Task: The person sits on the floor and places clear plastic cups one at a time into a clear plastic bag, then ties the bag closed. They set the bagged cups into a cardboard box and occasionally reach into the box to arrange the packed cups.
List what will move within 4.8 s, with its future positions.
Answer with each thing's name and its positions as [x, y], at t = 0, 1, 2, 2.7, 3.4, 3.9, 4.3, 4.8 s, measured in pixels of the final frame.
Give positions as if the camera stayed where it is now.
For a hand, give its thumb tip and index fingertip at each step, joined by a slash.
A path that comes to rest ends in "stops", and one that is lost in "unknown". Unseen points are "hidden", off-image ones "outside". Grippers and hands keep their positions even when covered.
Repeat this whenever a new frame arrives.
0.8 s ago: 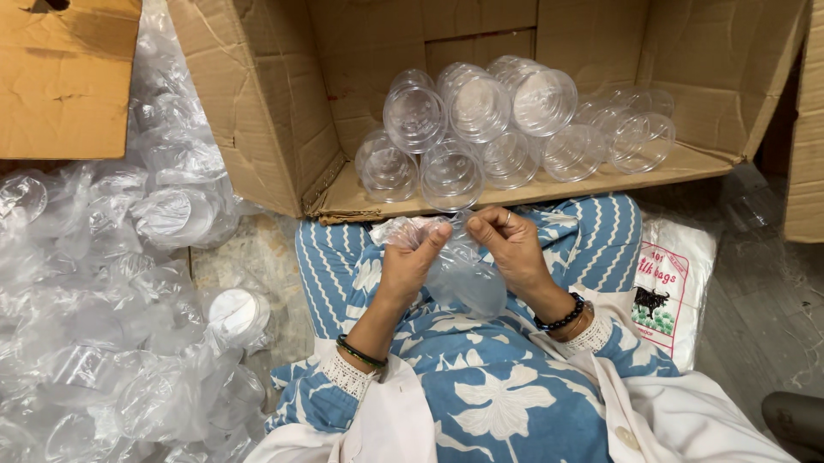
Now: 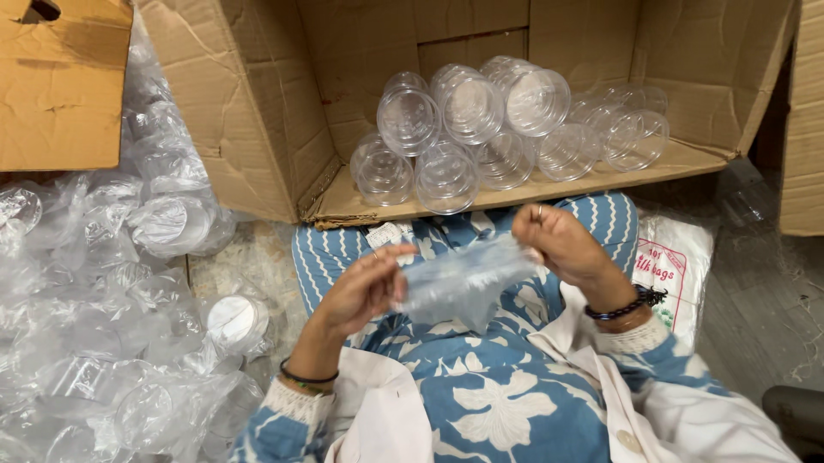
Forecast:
clear plastic bag: [463, 277] [438, 236] hidden hidden hidden hidden hidden hidden
white printed packet of milk bags: [667, 286] [667, 286] [667, 286] [667, 286] [667, 286] [658, 280] [669, 270] [687, 259]
left hand: [392, 262]/[414, 254] [417, 174]/[426, 174] [88, 363]/[92, 363] [343, 212]/[324, 195] [323, 141]/[361, 161] [316, 192]/[307, 185] [495, 257]/[494, 243] [649, 278]/[655, 268]
right hand: [518, 227]/[515, 230] [481, 161]/[480, 168] [410, 145]/[376, 110] [405, 208]/[408, 145] [701, 274]/[711, 272] [615, 253]/[627, 248] [649, 238]/[649, 235] [636, 240]/[643, 246]

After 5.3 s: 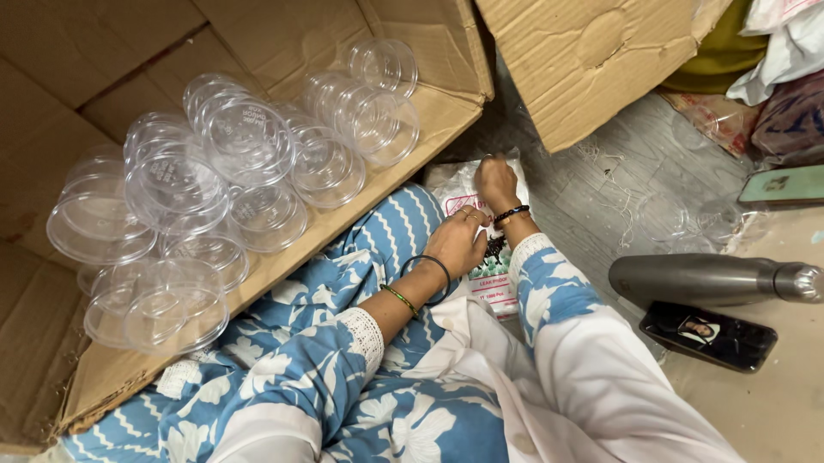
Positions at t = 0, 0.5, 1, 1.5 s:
left hand: [482, 234]/[485, 223] [483, 235]/[485, 225] [478, 230]/[482, 211] [486, 209]/[472, 175]

